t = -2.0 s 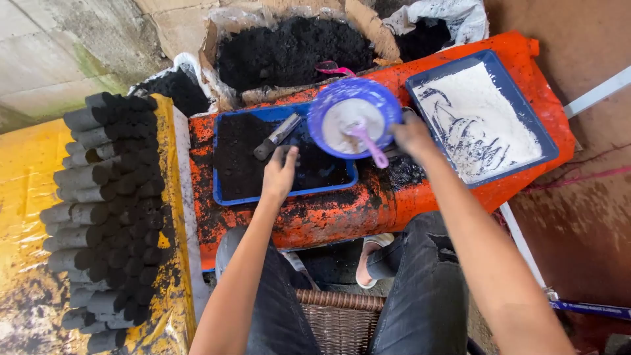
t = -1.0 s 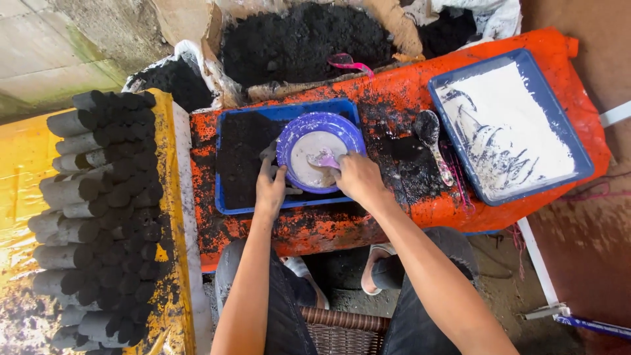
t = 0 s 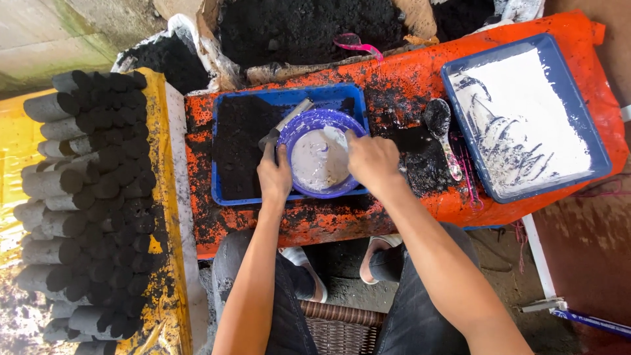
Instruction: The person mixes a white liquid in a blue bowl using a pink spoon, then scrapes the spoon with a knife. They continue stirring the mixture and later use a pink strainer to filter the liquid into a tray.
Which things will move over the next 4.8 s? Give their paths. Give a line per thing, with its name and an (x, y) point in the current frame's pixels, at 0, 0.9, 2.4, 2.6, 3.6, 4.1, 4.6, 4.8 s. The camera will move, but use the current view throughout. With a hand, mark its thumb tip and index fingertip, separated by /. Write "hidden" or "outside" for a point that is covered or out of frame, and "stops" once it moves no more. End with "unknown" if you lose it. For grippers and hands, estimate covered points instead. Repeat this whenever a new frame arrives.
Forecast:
light pink plastic spoon: (347, 142) (325, 166) (335, 133) (334, 134) (321, 141) (317, 153) (319, 171) (324, 176)
right hand: (355, 159)/(350, 145) (340, 183)/(335, 177) (338, 135)/(342, 134) (334, 138)/(336, 137) (321, 148)/(328, 149) (317, 163)/(322, 166) (320, 174)/(326, 176) (323, 182)/(330, 184)

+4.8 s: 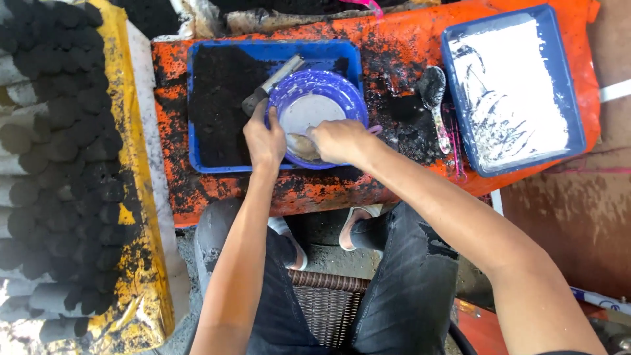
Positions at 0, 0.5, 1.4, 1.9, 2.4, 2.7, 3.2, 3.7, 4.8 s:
light pink plastic spoon: (317, 144) (332, 150) (358, 103) (361, 102) (358, 106) (357, 107) (365, 105) (358, 106) (360, 99)
right hand: (317, 150)/(323, 153) (335, 153)/(346, 162) (353, 105)/(352, 100) (355, 109)/(356, 98) (350, 115)/(347, 100) (350, 109)/(344, 101) (352, 106)/(352, 95) (349, 117)/(346, 88) (349, 116)/(345, 97)

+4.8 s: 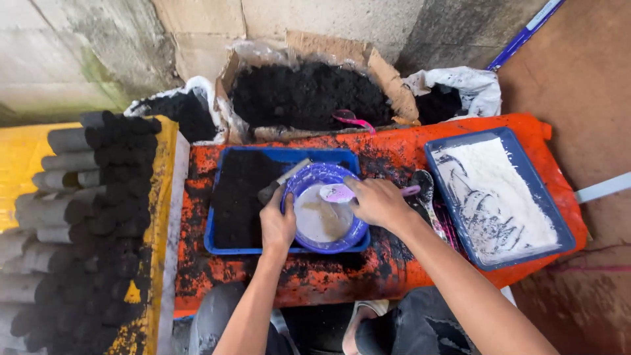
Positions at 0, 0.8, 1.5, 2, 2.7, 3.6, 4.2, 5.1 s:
light pink plastic spoon: (360, 193) (357, 182) (360, 198) (360, 207) (349, 225) (329, 225) (348, 205) (355, 190)
right hand: (350, 207)/(347, 192) (353, 187)/(341, 174) (360, 207)/(365, 208) (364, 214)/(361, 212) (344, 234)/(349, 230) (324, 228)/(328, 229) (342, 212)/(340, 214) (358, 196)/(349, 189)

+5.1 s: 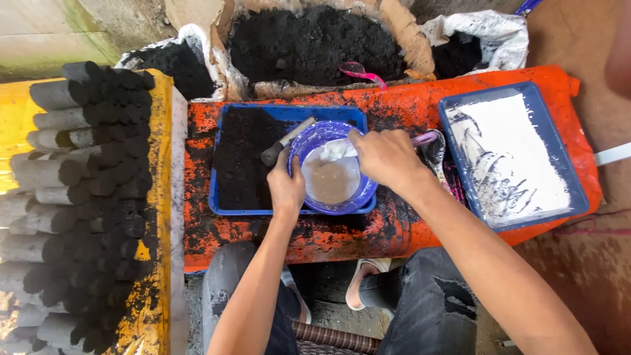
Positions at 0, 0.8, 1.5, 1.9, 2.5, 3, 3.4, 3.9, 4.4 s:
light pink plastic spoon: (362, 148) (367, 141) (357, 155) (336, 158) (330, 182) (363, 139) (371, 147) (371, 168) (349, 186)
right hand: (365, 155)/(356, 147) (372, 148)/(361, 135) (354, 160)/(355, 156) (333, 159)/(331, 154) (332, 187)/(333, 184) (355, 142)/(343, 138) (364, 158)/(364, 163) (370, 180)/(374, 178) (345, 189)/(347, 189)

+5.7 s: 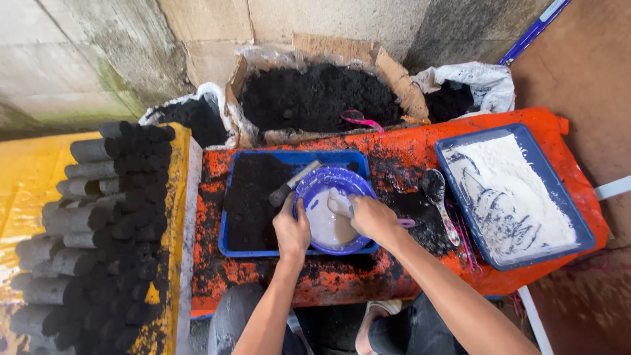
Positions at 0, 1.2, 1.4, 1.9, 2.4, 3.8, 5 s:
light pink plastic spoon: (354, 210) (360, 222) (362, 201) (371, 205) stops
right hand: (355, 217)/(351, 210) (350, 226)/(356, 228) (360, 202)/(355, 196) (362, 209)/(358, 198) (360, 213)/(363, 200) (353, 212)/(366, 202) (359, 212)/(371, 198)

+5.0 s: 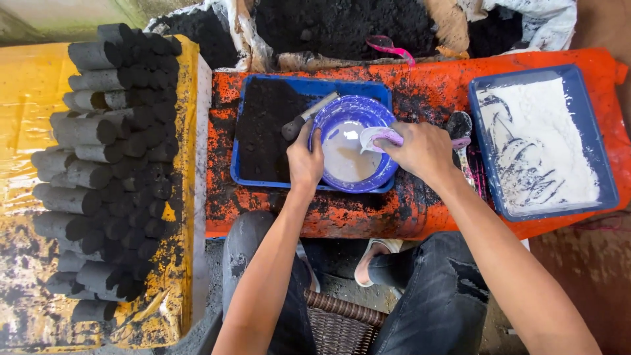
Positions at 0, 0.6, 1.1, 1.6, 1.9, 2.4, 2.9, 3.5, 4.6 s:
light pink plastic spoon: (396, 140) (398, 140) (401, 138) (403, 137) (402, 138) (404, 138) (404, 139) (397, 130) (371, 125)
right hand: (379, 146)/(393, 133) (387, 134)/(398, 136) (379, 139)/(400, 131) (374, 140)/(404, 128) (377, 138)/(402, 129) (375, 144)/(398, 129) (377, 149)/(396, 135) (393, 134)/(385, 118) (365, 135)/(367, 143)

